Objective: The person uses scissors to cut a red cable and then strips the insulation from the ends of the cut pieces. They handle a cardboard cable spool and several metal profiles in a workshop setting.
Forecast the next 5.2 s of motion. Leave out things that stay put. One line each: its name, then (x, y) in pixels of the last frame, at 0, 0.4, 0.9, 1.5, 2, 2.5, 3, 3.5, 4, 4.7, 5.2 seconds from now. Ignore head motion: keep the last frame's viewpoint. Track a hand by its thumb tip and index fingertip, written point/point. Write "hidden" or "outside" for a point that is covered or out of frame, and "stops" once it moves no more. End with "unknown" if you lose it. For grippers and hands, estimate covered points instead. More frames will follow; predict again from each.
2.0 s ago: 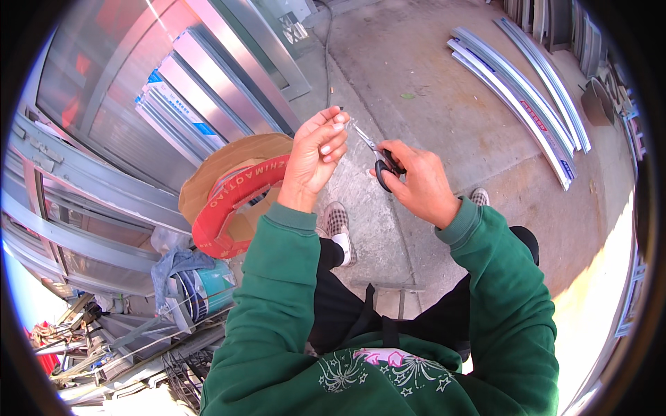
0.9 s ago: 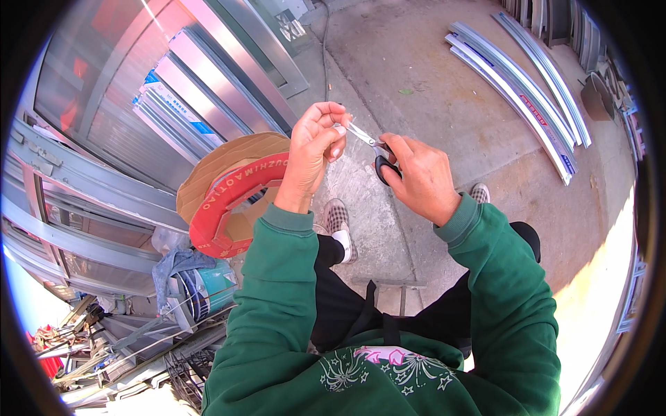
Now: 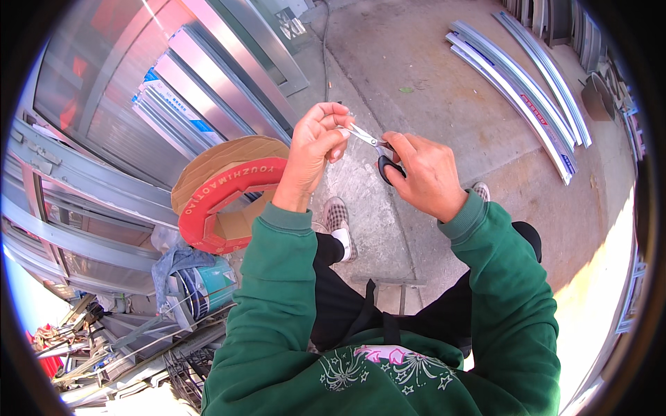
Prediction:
black-handled scissors: (380, 148) (382, 146) (381, 148) (382, 146) (382, 145) (382, 147) (387, 143) stops
left hand: (346, 132)/(344, 111) (349, 131)/(346, 110) (349, 134)/(348, 111) (344, 131)/(344, 109) (347, 133)/(347, 110) (346, 129)/(345, 108) (357, 139)/(357, 116) (354, 129)/(351, 107) (358, 126)/(349, 108) (360, 126)/(349, 110) (341, 122)/(335, 116)
right hand: (389, 168)/(388, 143) (393, 163)/(390, 140) (391, 168)/(390, 142) (395, 163)/(391, 142) (395, 163)/(390, 141) (393, 167)/(394, 145) (393, 163)/(396, 142) (393, 159)/(397, 141) stops

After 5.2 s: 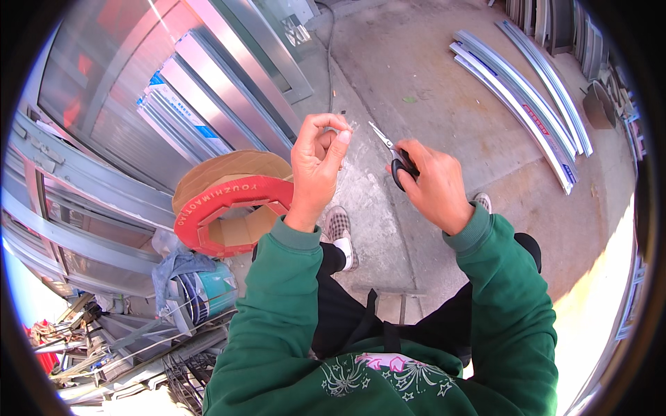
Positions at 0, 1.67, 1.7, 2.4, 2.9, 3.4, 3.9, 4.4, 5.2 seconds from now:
black-handled scissors: (394, 152) (395, 169) (395, 169) (387, 175) stops
left hand: (347, 133)/(341, 127) (356, 149)/(352, 144) (356, 149)/(353, 145) (367, 157)/(360, 146) (368, 158)/(359, 145) (368, 157)/(359, 144) (370, 160)/(358, 148) (367, 160)/(355, 146) (366, 164)/(353, 145)
right hand: (401, 169)/(401, 153) (388, 190)/(392, 172) (388, 190)/(393, 172) (390, 197)/(392, 172) (389, 197)/(394, 169) (385, 197)/(392, 169) (387, 197)/(392, 169) (385, 201)/(389, 171) (386, 203)/(388, 175)

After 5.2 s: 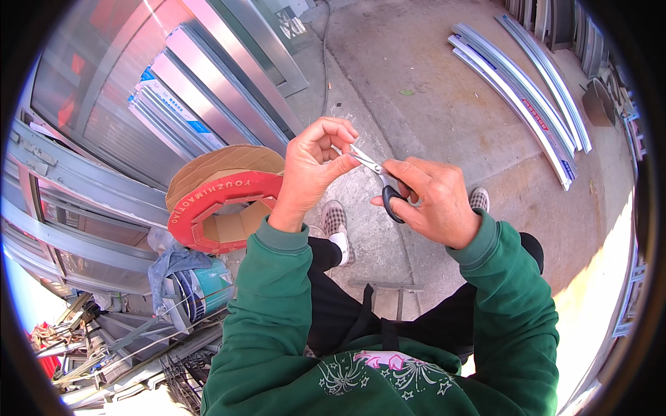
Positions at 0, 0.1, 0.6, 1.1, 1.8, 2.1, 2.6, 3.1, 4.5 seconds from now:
black-handled scissors: (383, 174) (383, 175) (384, 175) (382, 176) (382, 177) (397, 168) (386, 187) (383, 192) (384, 193)
left hand: (363, 160)/(349, 140) (362, 160)/(349, 141) (361, 161)/(348, 141) (357, 162)/(344, 139) (353, 163)/(339, 141) (351, 158)/(339, 137) (352, 173)/(342, 146) (354, 181)/(345, 150) (353, 179)/(343, 148)
right hand: (383, 201)/(386, 171) (383, 202)/(386, 172) (384, 201)/(386, 170) (384, 202)/(385, 173) (386, 200)/(387, 174) (395, 190)/(399, 167) (391, 210)/(390, 183) (391, 215)/(388, 189) (390, 216)/(388, 188)

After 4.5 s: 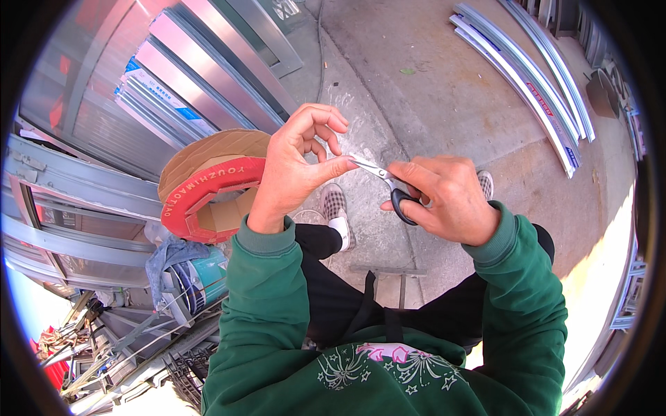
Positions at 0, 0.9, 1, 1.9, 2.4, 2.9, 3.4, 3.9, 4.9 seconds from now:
black-handled scissors: (390, 180) (391, 179) (392, 175) (396, 166) (394, 173) (393, 177) (392, 181) (393, 181) (396, 170)
left hand: (356, 164)/(344, 131) (352, 164)/(341, 130) (354, 162)/(342, 129) (344, 145)/(334, 135) (349, 155)/(335, 136) (348, 162)/(336, 137) stops
right hand: (397, 205)/(394, 174) (405, 200)/(395, 174) (402, 196)/(397, 169) (401, 191)/(400, 162) (407, 192)/(400, 164) (411, 198)/(400, 171) (411, 202)/(400, 176) (409, 200)/(398, 176) (401, 194)/(401, 167)

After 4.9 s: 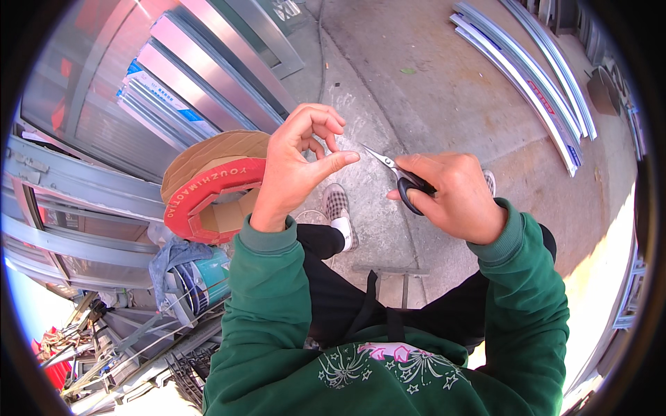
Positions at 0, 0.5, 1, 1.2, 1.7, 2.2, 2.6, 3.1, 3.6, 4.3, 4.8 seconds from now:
black-handled scissors: (396, 170) (408, 140) (410, 136) (412, 135) (415, 132) (419, 133) (420, 140) (414, 154) (411, 168) (405, 151) (396, 152)
left hand: (352, 159)/(338, 134) (333, 110)/(320, 108) (338, 102)/(323, 106) (341, 104)/(328, 105) (352, 110)/(343, 101) (363, 115)/(356, 103) (370, 122)/(362, 106) (377, 149)/(378, 116) (377, 175)/(389, 137) (364, 126)/(358, 104) (368, 131)/(360, 107)
right hand: (401, 193)/(401, 166) (406, 160)/(412, 140) (410, 157)/(411, 134) (408, 157)/(413, 135) (413, 156)/(416, 134) (421, 155)/(418, 127) (425, 158)/(415, 129) (426, 171)/(408, 141) (425, 180)/(403, 154) (406, 171)/(403, 144) (400, 174)/(400, 144)

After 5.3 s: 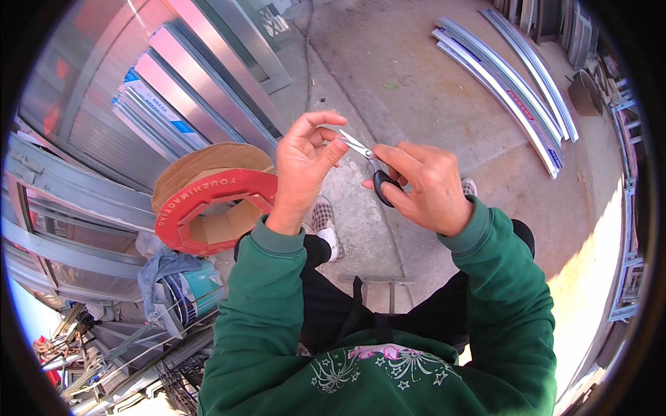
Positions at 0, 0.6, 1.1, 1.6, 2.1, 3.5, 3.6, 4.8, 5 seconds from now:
black-handled scissors: (374, 159) (373, 159) (373, 158) (372, 159) (389, 145) (384, 146) (384, 146) (387, 150) (384, 157)
left hand: (349, 140)/(342, 120) (349, 141)/(340, 120) (346, 139)/(340, 120) (347, 139)/(341, 120) (343, 134)/(337, 120) (333, 135)/(336, 131) (332, 135)/(336, 132) (356, 150)/(338, 142) (358, 154)/(337, 136)
right hand: (378, 182)/(377, 154) (374, 184)/(377, 156) (374, 181)/(376, 153) (374, 182)/(375, 152) (390, 167)/(389, 145) (383, 168)/(389, 146) (383, 168)/(389, 146) (384, 173)/(388, 146) (388, 179)/(389, 154)

